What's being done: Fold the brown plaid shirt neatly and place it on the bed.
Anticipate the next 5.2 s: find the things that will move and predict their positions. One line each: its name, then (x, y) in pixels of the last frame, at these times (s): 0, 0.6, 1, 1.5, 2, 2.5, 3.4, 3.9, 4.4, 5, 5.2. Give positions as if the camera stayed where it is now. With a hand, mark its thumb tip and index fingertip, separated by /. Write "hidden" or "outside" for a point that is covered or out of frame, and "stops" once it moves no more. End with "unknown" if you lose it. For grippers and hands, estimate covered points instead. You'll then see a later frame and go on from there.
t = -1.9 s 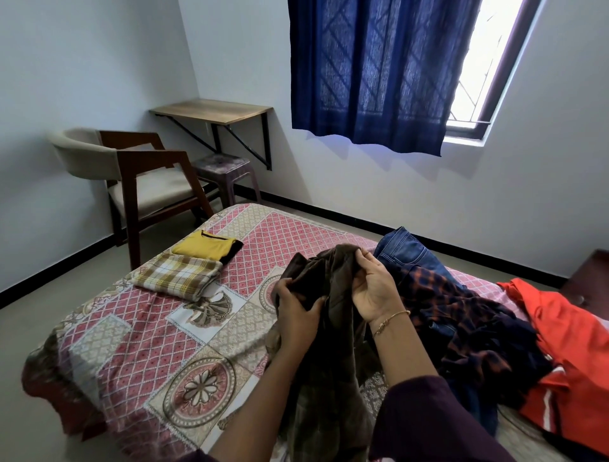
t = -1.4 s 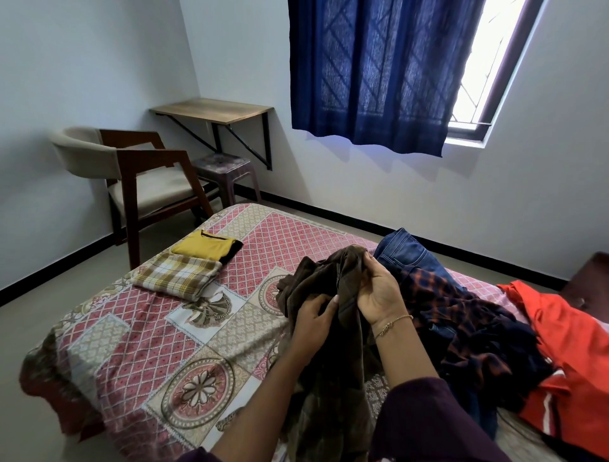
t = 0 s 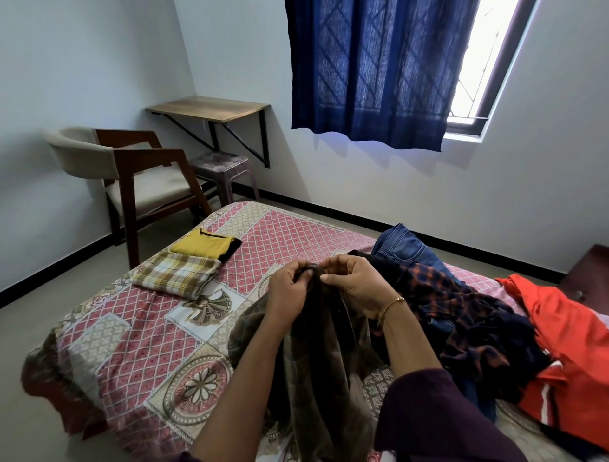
left hand: (307, 270)/(315, 267) (317, 271)/(316, 261) (318, 267)/(308, 266) (312, 270)/(308, 262) (308, 271)/(306, 264) (304, 271)/(298, 263) (307, 273)/(308, 268) (306, 276)/(313, 275) (303, 283)/(313, 283) stops
right hand: (321, 278)/(316, 269) (322, 260)/(322, 251) (316, 265)/(326, 244) (317, 265)/(326, 247) (319, 266)/(324, 249) (308, 268)/(315, 254) (323, 268)/(321, 259) (315, 277)/(320, 264) (309, 279)/(312, 265) (312, 285)/(307, 277) (314, 284)/(311, 278)

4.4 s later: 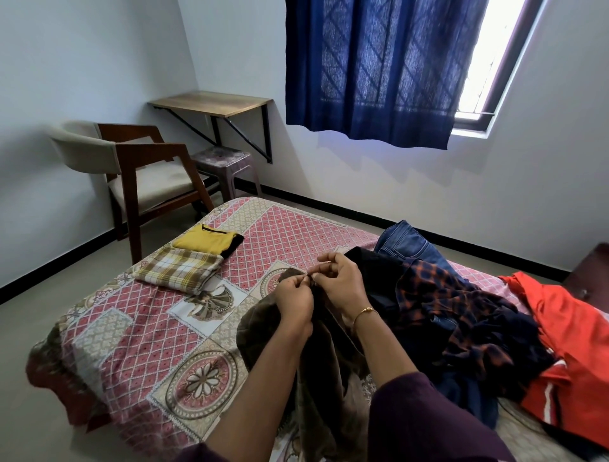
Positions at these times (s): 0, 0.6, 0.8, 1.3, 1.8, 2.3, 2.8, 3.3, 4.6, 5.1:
brown plaid shirt: (324, 364) (321, 365) (322, 365) (323, 365) (323, 363) (321, 364) (319, 366) (315, 361) (312, 348) (315, 351)
left hand: (305, 280)/(316, 280) (305, 277)/(316, 278) (309, 278)/(317, 280) (321, 288)/(321, 280) (320, 284)/(322, 281) (318, 288)/(313, 275) (316, 288)/(309, 273) (306, 275)/(294, 267) (307, 259)/(312, 244) (310, 309)/(310, 300)
right hand: (312, 276)/(315, 262) (315, 282)/(310, 274) (317, 281)/(314, 275) (321, 279)/(316, 277) (321, 278)/(318, 279) (320, 279)/(317, 279) (322, 280)/(324, 271) (314, 277)/(312, 276) (317, 268)/(310, 266) (349, 276)/(337, 267)

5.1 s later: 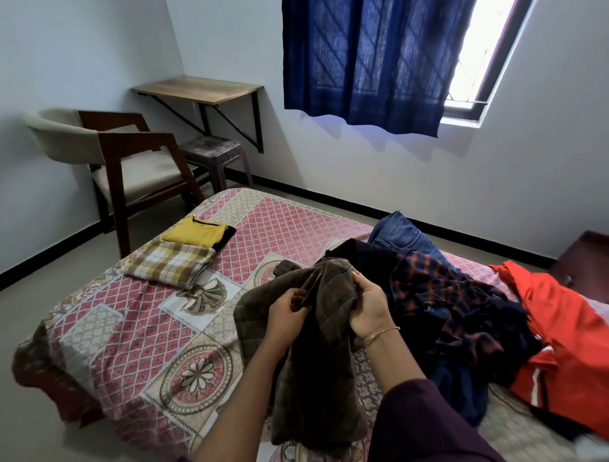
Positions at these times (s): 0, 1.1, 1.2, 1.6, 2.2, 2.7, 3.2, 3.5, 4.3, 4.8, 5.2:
brown plaid shirt: (314, 348) (322, 361) (323, 360) (325, 360) (330, 360) (330, 360) (334, 358) stops
left hand: (308, 305)/(308, 296) (330, 289)/(336, 288) (323, 284)/(329, 285) (321, 280)/(320, 280) (333, 283)/(325, 280) (324, 276)/(322, 272) (321, 276)/(319, 262) (323, 276)/(327, 269) (330, 281)/(331, 277) stops
right hand: (348, 272)/(336, 263) (337, 294)/(336, 275) (334, 297)/(334, 280) (338, 293)/(331, 282) (337, 281)/(337, 275) (335, 273)/(334, 270) (336, 272)/(334, 268) (349, 265)/(349, 266) (334, 277)/(333, 277) (335, 273)/(332, 274) (339, 273)/(331, 275)

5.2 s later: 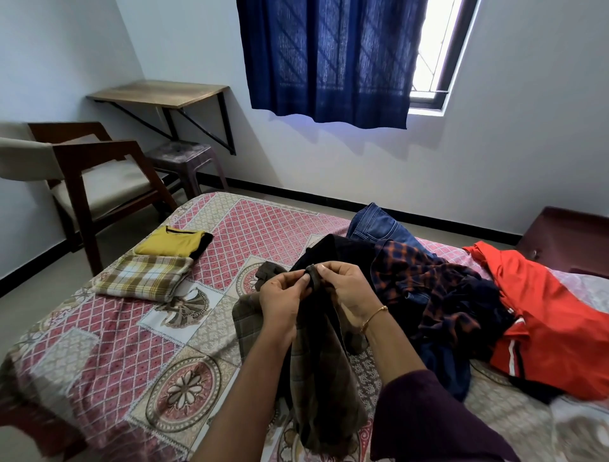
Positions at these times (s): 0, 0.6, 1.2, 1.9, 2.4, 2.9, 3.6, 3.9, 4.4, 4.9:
brown plaid shirt: (319, 356) (321, 366) (316, 354) (317, 344) (327, 342) (324, 342) (323, 355) stops
left hand: (308, 277)/(307, 274) (315, 286)/(320, 284) (293, 260)/(305, 264) (331, 276)/(326, 268) (318, 305)/(322, 305) (289, 265)/(313, 266) (307, 262)/(309, 253) (309, 266)/(309, 257) (304, 267)/(306, 263) (306, 266)/(304, 262)
right hand: (315, 269)/(307, 272) (314, 285)/(315, 291) (310, 293)/(310, 286) (344, 258)/(325, 250) (369, 259)/(356, 252) (354, 236)/(353, 235) (315, 256)/(327, 242) (316, 255)/(327, 242) (313, 259)/(319, 244) (314, 258)/(321, 250)

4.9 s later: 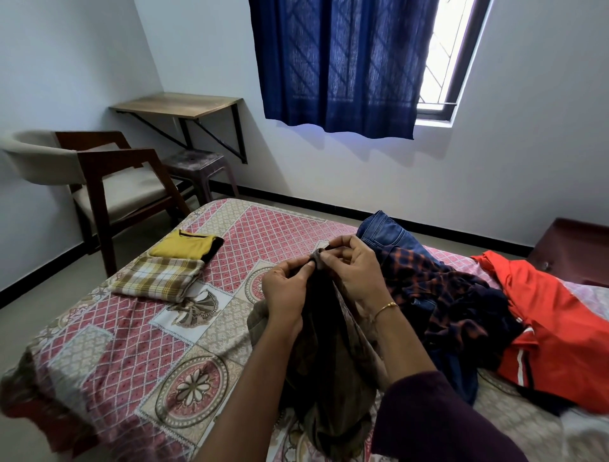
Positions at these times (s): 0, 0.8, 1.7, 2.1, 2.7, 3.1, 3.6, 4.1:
brown plaid shirt: (328, 351) (327, 356) (326, 353) (325, 346) (323, 339) (323, 338) (328, 340) (326, 351)
left hand: (313, 265)/(312, 261) (312, 269)/(309, 271) (306, 266)/(317, 266) (310, 252)/(323, 245) (315, 267)/(319, 271) (311, 270)/(313, 288) (300, 268)/(315, 271) (297, 256)/(322, 265)
right hand: (321, 257)/(327, 249) (322, 262)/(326, 252) (315, 262)/(324, 255) (312, 272)/(317, 259) (342, 254)/(331, 249) (343, 254)/(334, 248) (365, 255)/(347, 253) (312, 264)/(311, 266)

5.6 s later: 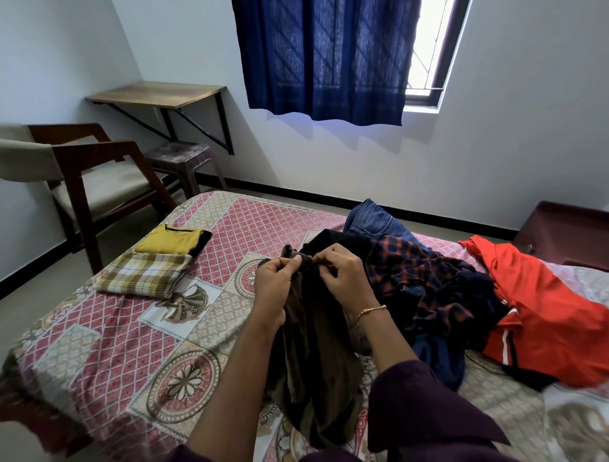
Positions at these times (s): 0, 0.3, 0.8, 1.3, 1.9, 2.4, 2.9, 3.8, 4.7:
brown plaid shirt: (314, 348) (312, 345) (317, 327) (318, 327) (315, 336) (326, 346) (333, 361) (334, 367) (334, 355)
left hand: (300, 258)/(305, 266) (288, 255)/(292, 258) (303, 246)/(303, 241) (305, 245)/(305, 235) (281, 256)/(287, 252) (304, 267)/(316, 263) (311, 276)/(323, 271) (346, 282)/(352, 276) (337, 263)/(336, 261)
right hand: (321, 264)/(314, 259) (319, 257)/(313, 257) (324, 235)/(323, 218) (326, 224)/(334, 211) (345, 245)/(345, 233) (350, 263)/(351, 250) (391, 286)/(380, 270) (357, 272)/(366, 259) (348, 264)/(352, 253)

